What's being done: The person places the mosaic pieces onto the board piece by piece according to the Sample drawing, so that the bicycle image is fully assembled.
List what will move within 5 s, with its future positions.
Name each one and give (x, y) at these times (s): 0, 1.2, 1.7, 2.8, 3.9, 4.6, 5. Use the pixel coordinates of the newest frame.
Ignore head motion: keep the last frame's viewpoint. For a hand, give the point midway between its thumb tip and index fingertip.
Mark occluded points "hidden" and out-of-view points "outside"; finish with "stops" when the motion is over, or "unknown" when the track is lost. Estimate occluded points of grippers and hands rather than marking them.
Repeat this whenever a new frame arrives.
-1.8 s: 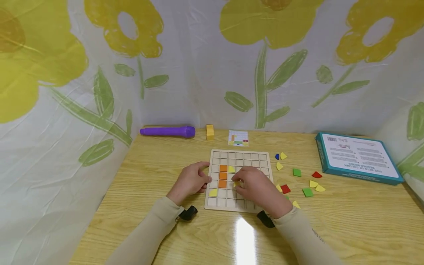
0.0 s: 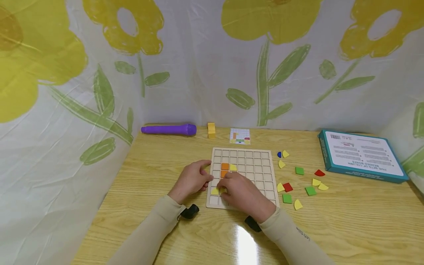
yellow quarter-circle tile: (282, 164) (282, 164) (282, 164) (282, 163) (277, 163) (232, 184) (215, 197)
right hand: (216, 190) (215, 189) (219, 186) (272, 163) (269, 164) (226, 184) (210, 197)

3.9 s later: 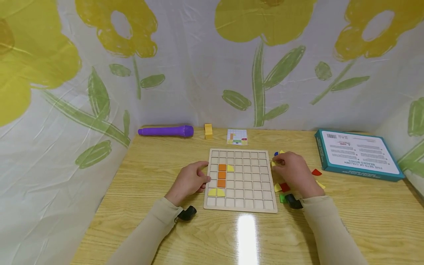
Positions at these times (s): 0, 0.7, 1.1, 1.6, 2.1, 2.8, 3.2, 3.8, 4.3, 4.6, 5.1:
yellow quarter-circle tile: (274, 163) (229, 185) (212, 199) stops
right hand: (266, 164) (223, 185) (208, 198) (205, 200) (205, 200) (206, 200) (220, 192) (290, 186) (312, 188) stops

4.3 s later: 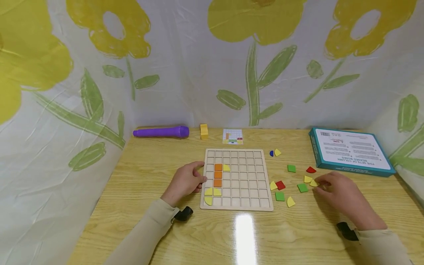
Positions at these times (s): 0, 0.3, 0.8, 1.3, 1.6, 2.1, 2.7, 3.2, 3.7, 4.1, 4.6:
yellow quarter-circle tile: (313, 183) (313, 183) (313, 183) (312, 183) (287, 183) (233, 187) (217, 198) stops
right hand: (307, 186) (306, 186) (305, 185) (304, 185) (280, 184) (228, 187) (212, 199) (211, 200) (212, 199) (213, 198) (227, 192)

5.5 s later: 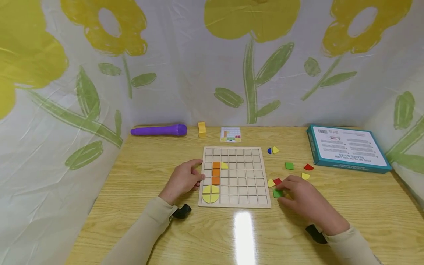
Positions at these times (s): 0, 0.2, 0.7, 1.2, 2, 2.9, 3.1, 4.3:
green square tile: (278, 194) (277, 193) (276, 193) (269, 189) (227, 189) stops
right hand: (271, 194) (271, 194) (269, 194) (262, 189) (221, 189) (219, 189) (218, 189) (242, 186)

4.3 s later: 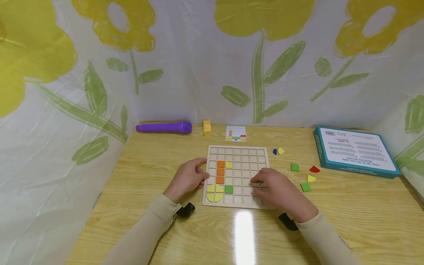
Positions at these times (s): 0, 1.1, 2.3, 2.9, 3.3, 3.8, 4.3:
green square tile: hidden (306, 187) (281, 183) (244, 185) (239, 189) stops
right hand: (247, 186) (298, 187) (272, 183) (238, 186) (234, 188) stops

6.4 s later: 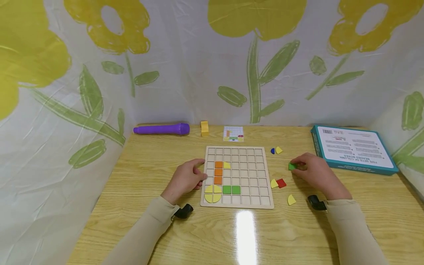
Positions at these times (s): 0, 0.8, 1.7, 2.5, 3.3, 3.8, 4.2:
green square tile: (292, 166) (267, 175) (246, 189) stops
right hand: (284, 166) (261, 175) (241, 189) (240, 189) (239, 190) (253, 181) (291, 172)

